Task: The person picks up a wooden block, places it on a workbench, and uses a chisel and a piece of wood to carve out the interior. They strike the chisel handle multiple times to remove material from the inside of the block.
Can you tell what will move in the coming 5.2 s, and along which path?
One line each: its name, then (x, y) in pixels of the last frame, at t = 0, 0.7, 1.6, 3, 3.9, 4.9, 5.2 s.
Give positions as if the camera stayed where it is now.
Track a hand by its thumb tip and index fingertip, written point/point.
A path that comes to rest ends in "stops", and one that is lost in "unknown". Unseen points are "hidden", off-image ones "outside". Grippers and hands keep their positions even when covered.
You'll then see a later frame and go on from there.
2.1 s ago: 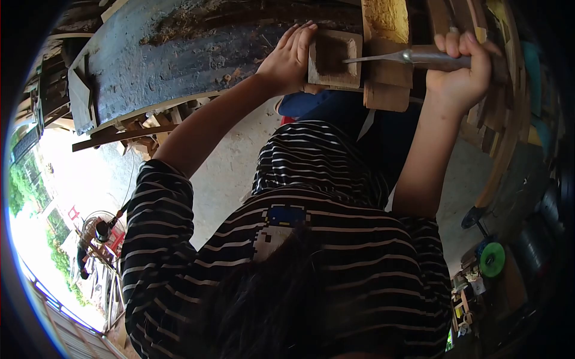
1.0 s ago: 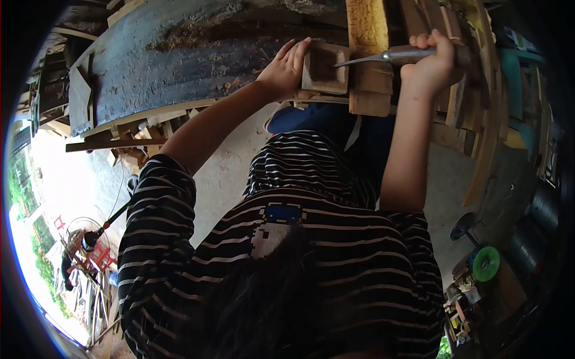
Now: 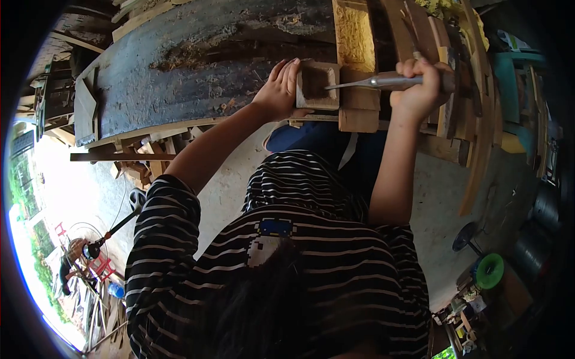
wooden-handled chisel: (380, 81) (378, 84) (377, 88) (372, 62) (382, 60) (378, 67) (381, 73)
right hand: (422, 60)/(431, 68) (424, 65)/(429, 75) (424, 73)/(423, 82) (418, 50)/(417, 56) (427, 34)/(427, 46) (425, 53)/(428, 60) (430, 61)/(432, 72)

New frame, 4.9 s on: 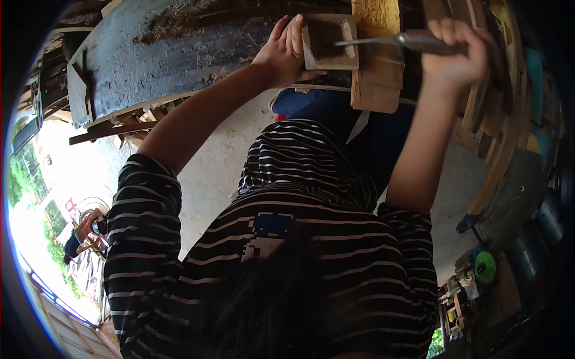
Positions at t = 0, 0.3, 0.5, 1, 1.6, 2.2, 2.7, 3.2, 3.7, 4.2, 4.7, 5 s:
wooden-handled chisel: (406, 39) (409, 48) (416, 43) (415, 47) (415, 60) (409, 63) (415, 41) (430, 50) (411, 45) (408, 47) (395, 21) (394, 9)
left hand: (320, 75)/(297, 19) (319, 72)/(299, 18) (320, 73)/(299, 18) (317, 74)/(301, 17) (314, 74)/(307, 25) (313, 74)/(309, 29) (315, 75)/(302, 19) (315, 75)/(305, 20) (315, 73)/(314, 27) (322, 70)/(304, 16) unknown
right hand: (472, 36)/(474, 46) (476, 48)/(477, 62) (480, 35)/(485, 52) (484, 47)/(483, 58) (479, 64)/(479, 79) (474, 75)/(475, 82) (476, 35)/(481, 47) (488, 53)/(488, 66) (468, 36)/(468, 47) (465, 47)/(458, 47) outside outside

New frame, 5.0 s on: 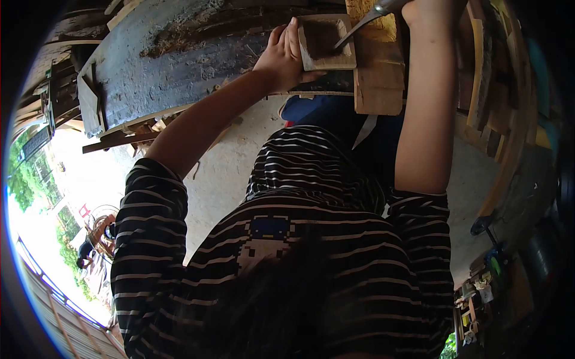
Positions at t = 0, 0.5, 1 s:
hollowed square wooden block: (326, 42) (326, 42) (287, 23)
wooden-handled chisel: (379, 8) (419, 113) (416, 193)
left hand: (318, 75)/(295, 22) (318, 73)/(294, 17) (267, 51)/(293, 33)
right hand: outside (478, 130)/(472, 133) (449, 210)/(443, 213)

